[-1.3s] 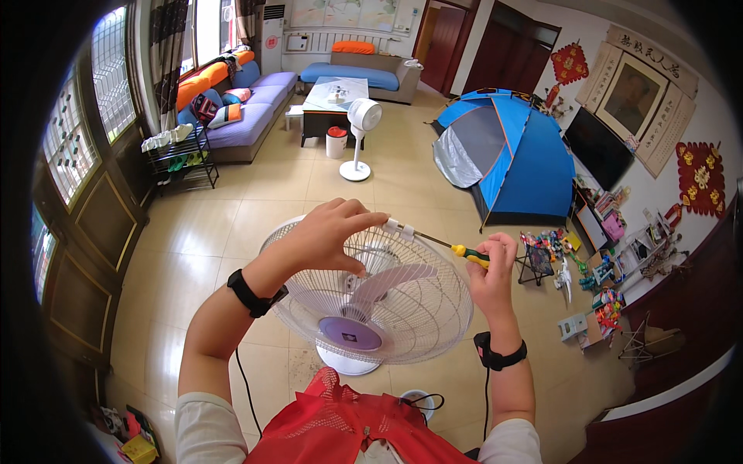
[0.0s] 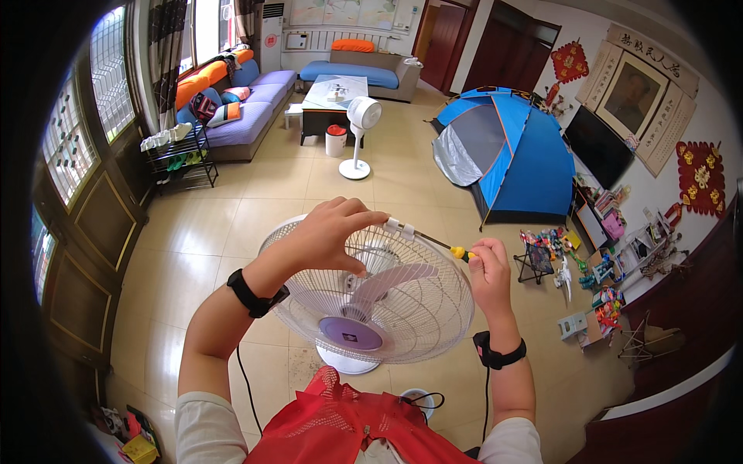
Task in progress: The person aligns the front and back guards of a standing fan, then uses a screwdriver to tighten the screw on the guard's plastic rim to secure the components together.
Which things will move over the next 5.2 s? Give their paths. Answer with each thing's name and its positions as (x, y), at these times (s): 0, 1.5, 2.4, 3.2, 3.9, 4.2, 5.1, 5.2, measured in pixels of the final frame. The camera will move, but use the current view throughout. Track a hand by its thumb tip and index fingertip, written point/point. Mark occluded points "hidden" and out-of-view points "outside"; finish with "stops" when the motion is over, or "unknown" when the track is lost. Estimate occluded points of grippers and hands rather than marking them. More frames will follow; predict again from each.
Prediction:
yellow and green screwdriver: (457, 252) (455, 252) (456, 251) (455, 251) (456, 282) (436, 284) (429, 284) (428, 284)
right hand: (468, 262)/(476, 250) (466, 258)/(473, 252) (469, 260)/(473, 249) (466, 257)/(471, 254) (441, 271)/(444, 239) (428, 281)/(423, 239) (434, 278)/(420, 237) (434, 278)/(420, 237)

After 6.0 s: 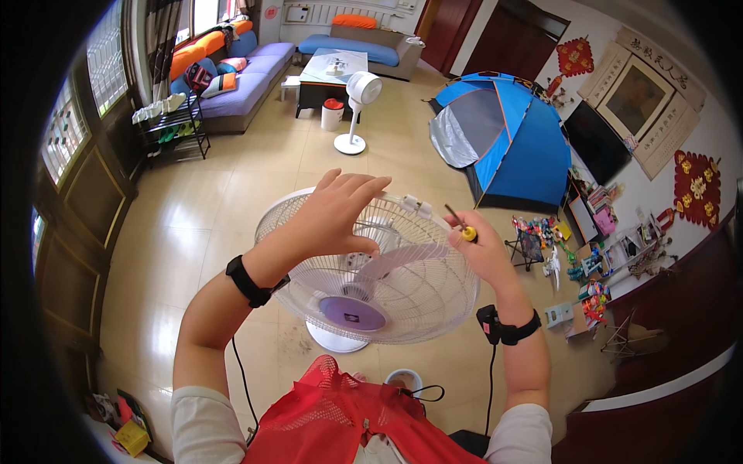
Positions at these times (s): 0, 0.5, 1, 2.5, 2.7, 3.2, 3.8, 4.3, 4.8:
white standing fan with purple hub: (366, 269) (347, 255) (344, 247) (369, 255) (375, 262) (406, 270) (412, 263) (409, 261) (403, 258)
left hand: (374, 252)/(389, 181) (321, 239)/(307, 182) (324, 240)/(309, 188) (317, 233)/(310, 185) (349, 225)/(352, 178) (388, 207)/(390, 195) stops
right hand: (449, 239)/(451, 221) (452, 233)/(455, 228) (454, 238)/(456, 230) (444, 235)/(451, 231) (438, 234)/(446, 230) (461, 226)/(475, 219) (478, 248)/(488, 241) (478, 246)/(485, 237) (477, 246)/(485, 230)

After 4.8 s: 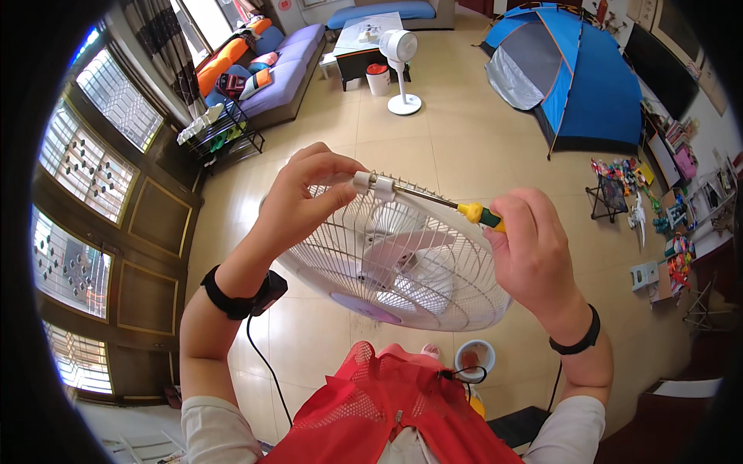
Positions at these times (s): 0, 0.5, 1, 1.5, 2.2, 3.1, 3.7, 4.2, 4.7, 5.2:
right hand: (496, 228)/(499, 207) (490, 225)/(500, 212) (493, 220)/(503, 204) (486, 223)/(486, 217) (490, 208)/(485, 207) (481, 210)/(477, 207) (475, 223)/(480, 206) (481, 217)/(484, 202) (476, 218)/(477, 204) (487, 206)/(489, 202)

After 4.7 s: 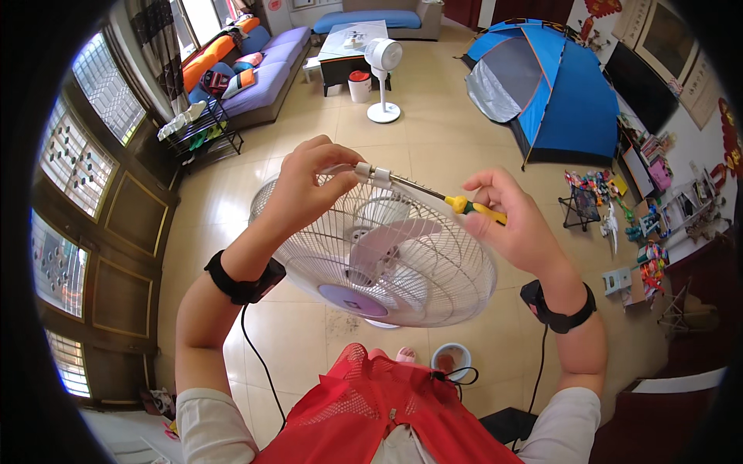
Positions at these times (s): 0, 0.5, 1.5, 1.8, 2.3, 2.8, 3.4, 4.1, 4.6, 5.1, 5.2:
yellow and green screwdriver: (454, 202) (458, 202) (459, 208) (502, 216) (516, 285) (516, 293) (513, 301) (507, 308) (468, 333) stops
white standing fan with purple hub: (373, 249) (373, 251) (374, 256) (372, 257) (370, 253) (363, 251) (365, 250) (369, 247) (377, 242) (383, 237) (383, 239)
left hand: (350, 179)/(357, 165) (354, 180)/(360, 166) (354, 180)/(361, 166) (341, 172)/(341, 147) (251, 226)/(269, 218) (254, 231)/(271, 220) (269, 251)/(267, 221) (255, 237)/(271, 229) (290, 265)/(302, 259) stops
right hand: (469, 213)/(470, 202) (479, 203)/(480, 200) (474, 211)/(473, 219) (504, 229)/(507, 225) (507, 279)/(495, 265) (509, 289)/(499, 272) (500, 299)/(504, 284) (500, 304)/(501, 296) (475, 315)/(472, 314) (477, 316)/(474, 309) (478, 318)/(476, 309)

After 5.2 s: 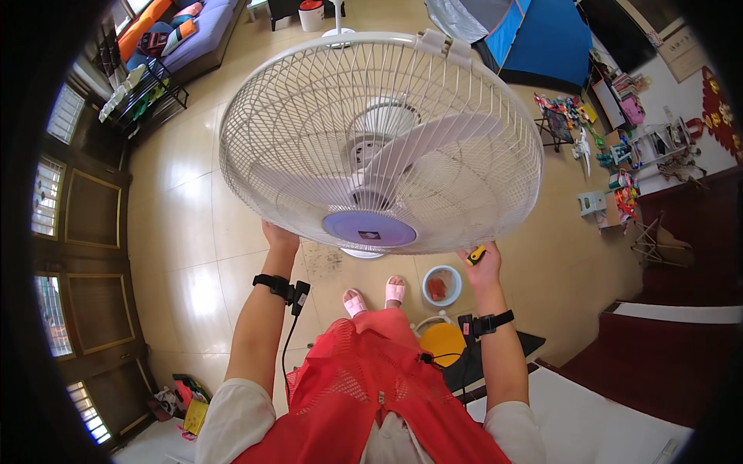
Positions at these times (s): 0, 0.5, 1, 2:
yellow and green screwdriver: (478, 253) (504, 256) (534, 261) (387, 326)
left hand: (265, 204)/(276, 193) (270, 219)/(279, 219) (310, 273)/(305, 267) (395, 323)/(398, 330)
right hand: (486, 234)/(481, 226) (499, 248)/(492, 247) (518, 264)/(521, 261) (478, 314)/(478, 305)

